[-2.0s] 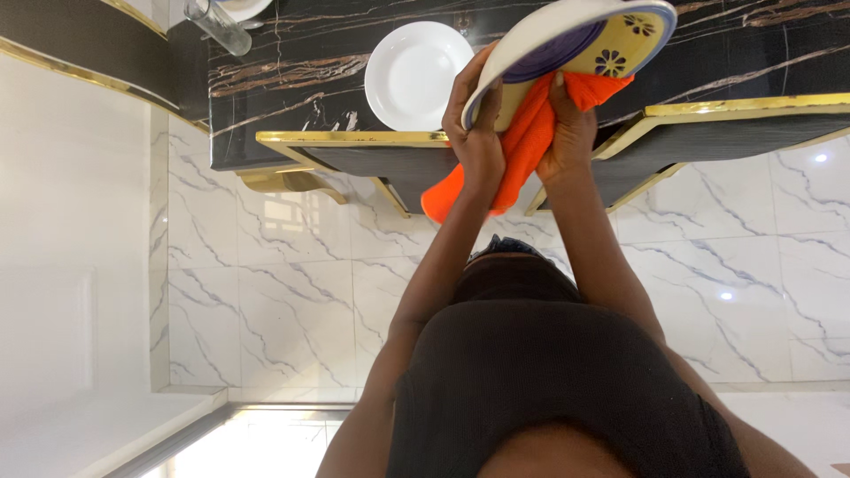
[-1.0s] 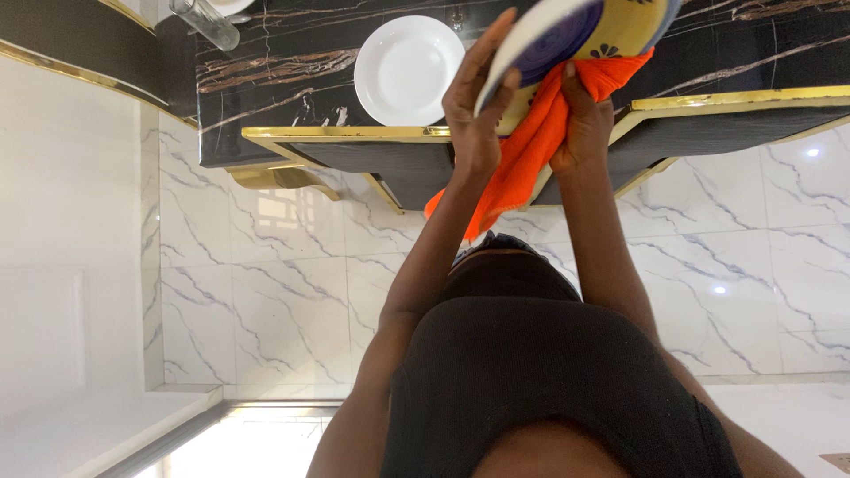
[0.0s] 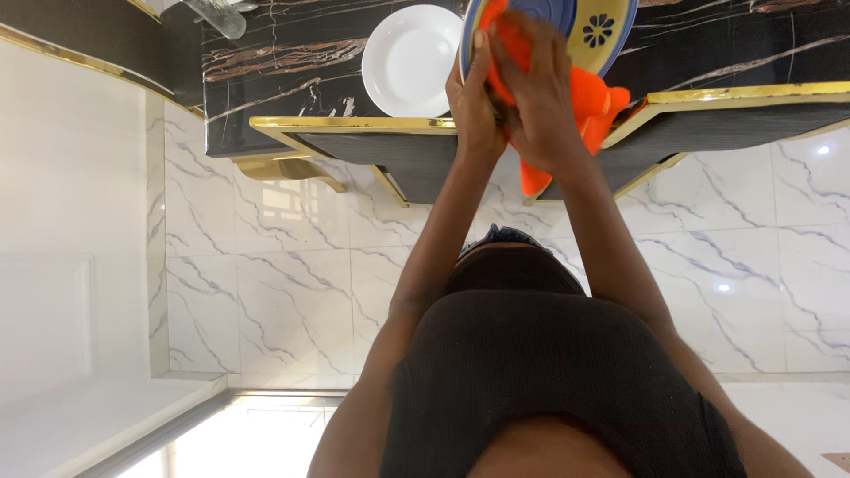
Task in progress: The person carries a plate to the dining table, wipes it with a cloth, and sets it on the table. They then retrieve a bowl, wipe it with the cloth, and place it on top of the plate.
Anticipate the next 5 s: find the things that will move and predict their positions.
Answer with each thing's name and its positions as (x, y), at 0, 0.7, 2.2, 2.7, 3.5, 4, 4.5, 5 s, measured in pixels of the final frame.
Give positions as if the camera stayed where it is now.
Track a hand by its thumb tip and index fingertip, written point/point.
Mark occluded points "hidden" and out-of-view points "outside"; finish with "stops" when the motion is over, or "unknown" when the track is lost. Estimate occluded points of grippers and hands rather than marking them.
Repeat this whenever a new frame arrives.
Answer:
yellow and blue floral bowl: (550, 27) (541, 28) (538, 48) (528, 39) (547, 45) (575, 41) (563, 48) (535, 52)
orange cloth: (564, 104) (548, 114) (591, 93) (552, 131) (576, 144) (635, 97) (557, 186) (608, 100)
left hand: (474, 42)/(493, 29) (499, 53)/(509, 33) (447, 65)/(484, 58) (444, 57)/(466, 30) (494, 59)/(491, 53) (525, 51)/(521, 39) (508, 44)/(506, 44) (487, 43)/(487, 21)
right hand: (507, 89)/(506, 28) (561, 19)/outside (589, 90)/(571, 71) (551, 125)/(535, 121) (645, 40)/(679, 5) (630, 73)/(664, 40) (615, 63)/(594, 63) (618, 42)/(645, 9)

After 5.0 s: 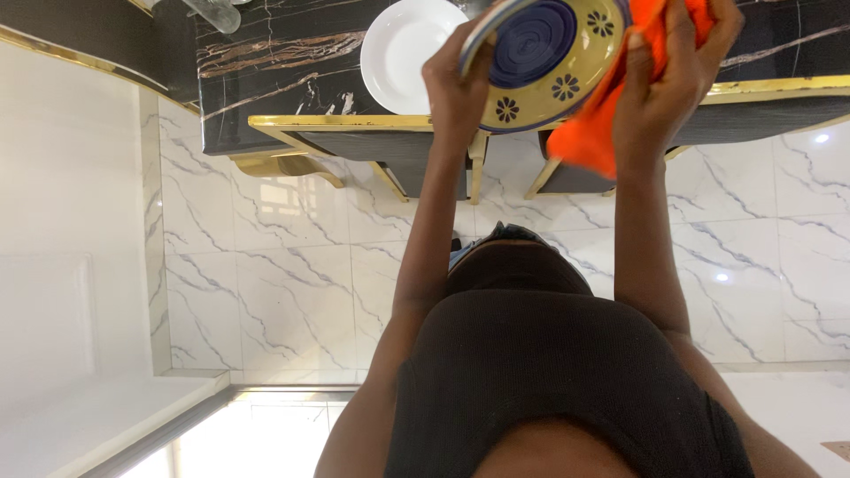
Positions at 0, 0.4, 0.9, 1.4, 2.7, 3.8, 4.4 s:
yellow and blue floral bowl: (542, 50) (558, 63) (553, 45) (559, 84) (563, 29) (576, 40) (523, 50)
orange cloth: (618, 100) (570, 100) (567, 120) (602, 79) (538, 117) (552, 124) (569, 98)
left hand: (492, 41)/(493, 19) (531, 79)/(542, 34) (524, 62)/(500, 9) (556, 101)/(555, 30) (475, 43)/(486, 9) (483, 55)/(500, 33) (441, 53)/(466, 26)
right hand: (628, 40)/(656, 6) (597, 43)/outside (598, 50)/(624, 25) (599, 62)/(611, 43) (533, 112)/(512, 95) (549, 79)/(556, 26) (535, 109)/(525, 92)

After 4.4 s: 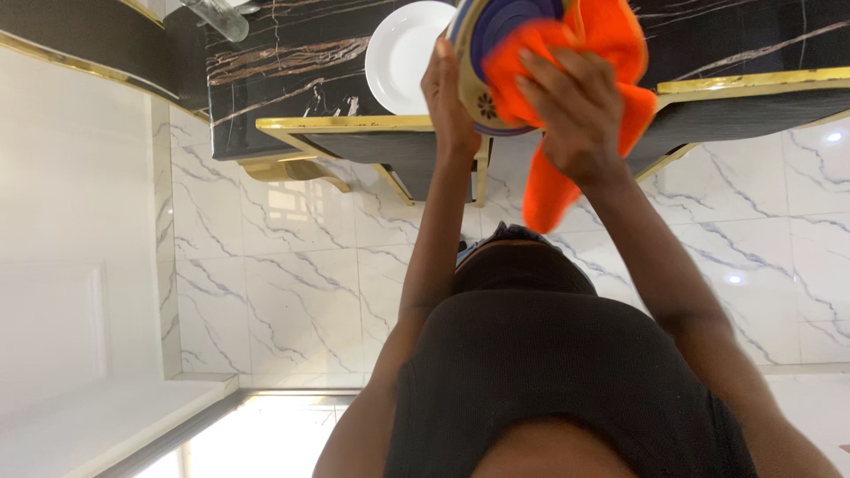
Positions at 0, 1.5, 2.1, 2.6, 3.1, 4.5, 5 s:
yellow and blue floral bowl: (525, 46) (508, 52) (517, 49) (470, 31) (561, 26) (536, 81) (534, 52)
orange cloth: (571, 93) (562, 112) (526, 140) (525, 140) (534, 94) (592, 88) (560, 104)
left hand: (444, 52)/(468, 25) (437, 48)/(464, 30) (470, 60)/(473, 24) (413, 52)/(418, 15) (459, 57)/(481, 30) (508, 52)/(511, 28) (526, 70)/(507, 29)
right hand: (537, 105)/(526, 88) (511, 88)/(494, 58) (551, 52)/(595, 12) (530, 89)/(549, 50) (478, 97)/(489, 38) (547, 59)/(539, 29) (568, 36)/(578, 28)

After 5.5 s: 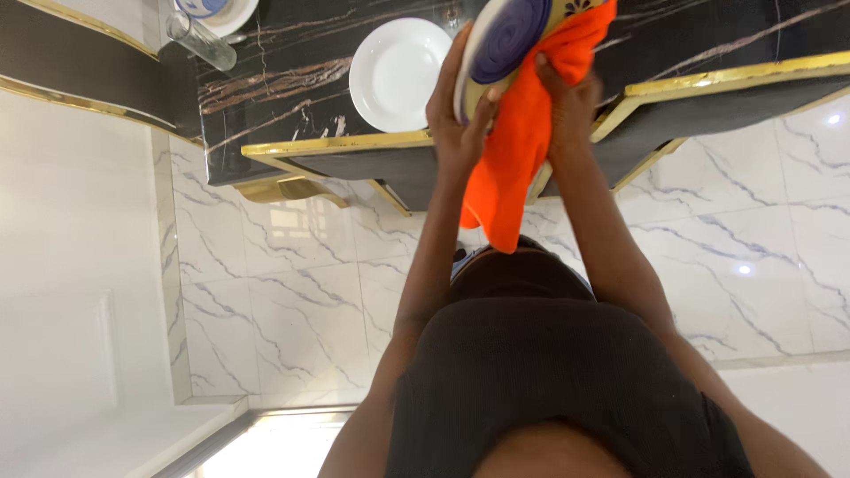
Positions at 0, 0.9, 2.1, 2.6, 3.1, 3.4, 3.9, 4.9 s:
yellow and blue floral bowl: (518, 42) (539, 45) (625, 27) (658, 30) (669, 37) (651, 48) (539, 48) (383, 21)
orange cloth: (525, 130) (528, 108) (721, 96) (709, 124) (697, 99) stops
left hand: (493, 85)/(465, 31) (514, 83)/(495, 40) (561, 27)/(569, 24) (601, 29)/(617, 27) (607, 30)/(621, 28) (581, 46)/(592, 43) (470, 62)/(472, 62) outside/(336, 2)
right hand: (544, 56)/(549, 45) (554, 63)/(533, 43) (828, 3)/outside (691, 36)/(732, 7) (751, 33)/(753, 19) (786, 38)/(735, 26) (616, 24)/outside outside

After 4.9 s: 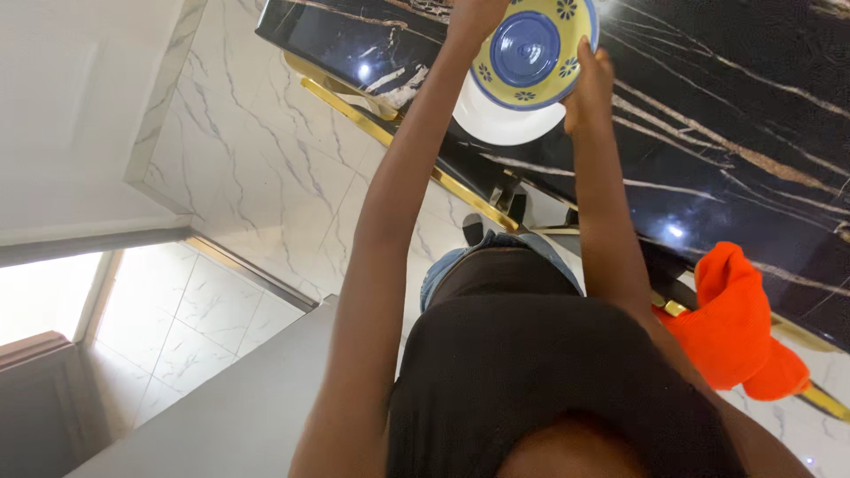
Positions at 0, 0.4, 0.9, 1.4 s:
yellow and blue floral bowl: (529, 42) (517, 70) stops
left hand: outside (486, 22)/(481, 48) (477, 36)/(471, 58) (484, 34)/(476, 55)
right hand: (586, 41)/(574, 47) (564, 44)/(552, 53) (556, 48)/(545, 58) (558, 47)/(550, 52)

